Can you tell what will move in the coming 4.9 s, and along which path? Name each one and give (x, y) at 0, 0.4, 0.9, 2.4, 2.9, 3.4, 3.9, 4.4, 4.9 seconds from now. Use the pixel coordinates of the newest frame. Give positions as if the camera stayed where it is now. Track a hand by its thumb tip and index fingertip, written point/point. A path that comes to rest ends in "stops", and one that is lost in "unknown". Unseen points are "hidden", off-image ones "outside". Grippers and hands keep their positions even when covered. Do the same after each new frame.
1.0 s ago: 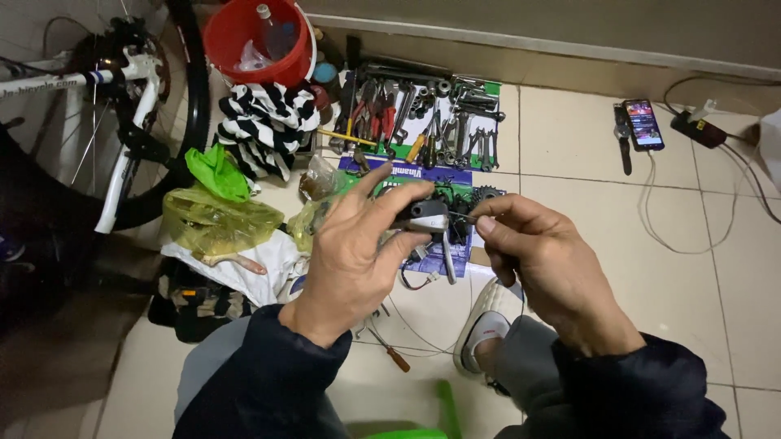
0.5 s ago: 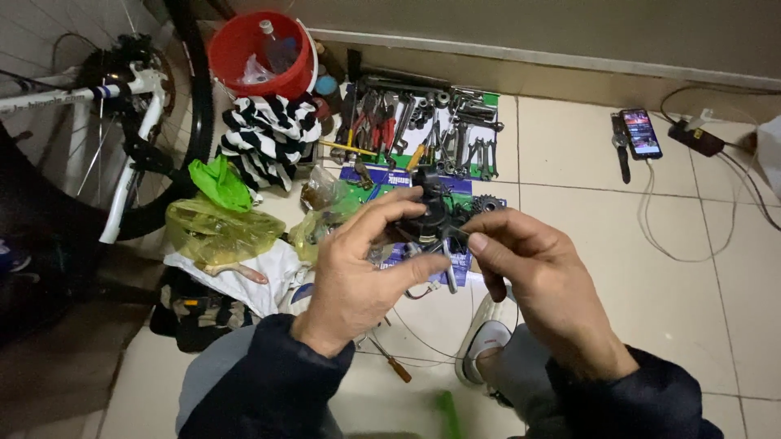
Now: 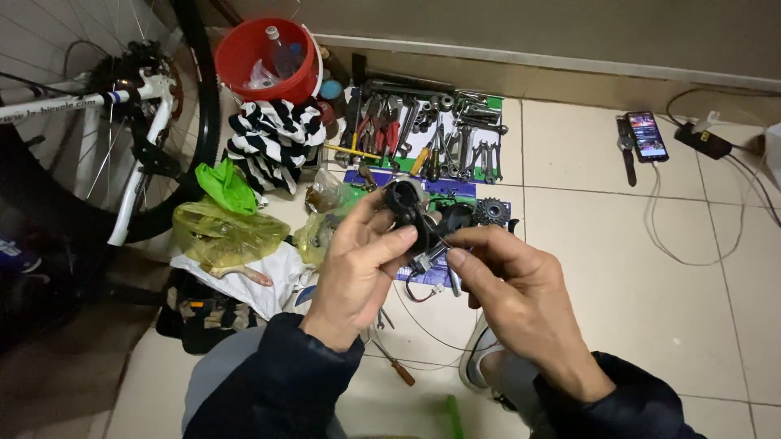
silver and black bicycle gear shifter with cable: (412, 217) (404, 215) (408, 219) (414, 219) (406, 218) (403, 220) (410, 220) (419, 236) (420, 230)
left hand: (405, 237)/(400, 189) (413, 239)/(413, 190) (414, 245)/(410, 181) (406, 234)/(413, 191) (408, 234)/(407, 211) (404, 237)/(403, 210) (395, 227)/(405, 204) (389, 220)/(421, 215) (390, 219)/(420, 213)
right hand: (454, 262)/(444, 249) (434, 275)/(429, 259) (442, 269)/(434, 257) (447, 260)/(438, 261) (441, 260)/(430, 260) (437, 261)/(427, 260) (451, 247)/(442, 248) (465, 245)/(456, 249) (466, 247)/(456, 249)

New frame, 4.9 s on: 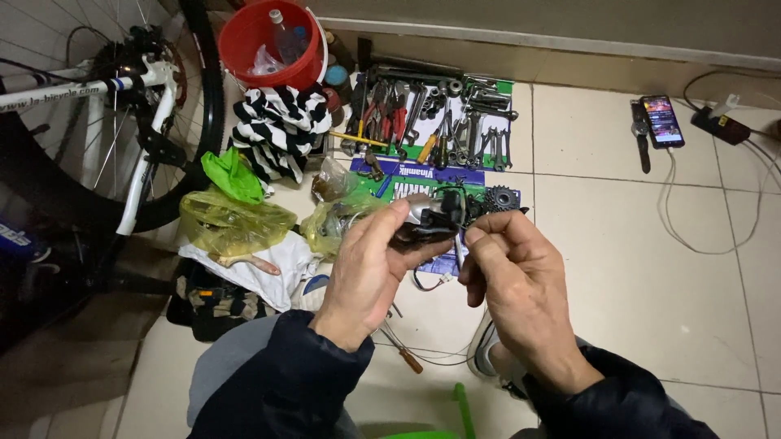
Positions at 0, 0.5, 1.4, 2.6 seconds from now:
silver and black bicycle gear shifter with cable: (428, 219) (448, 220) (452, 213) (445, 221)
left hand: (398, 208)/(429, 201) (417, 243)/(434, 186) (445, 270)/(424, 169) (412, 234)/(434, 191)
right hand: (476, 238)/(466, 240) (466, 253)/(472, 229) (506, 224)/(481, 211) (494, 239)/(485, 230)

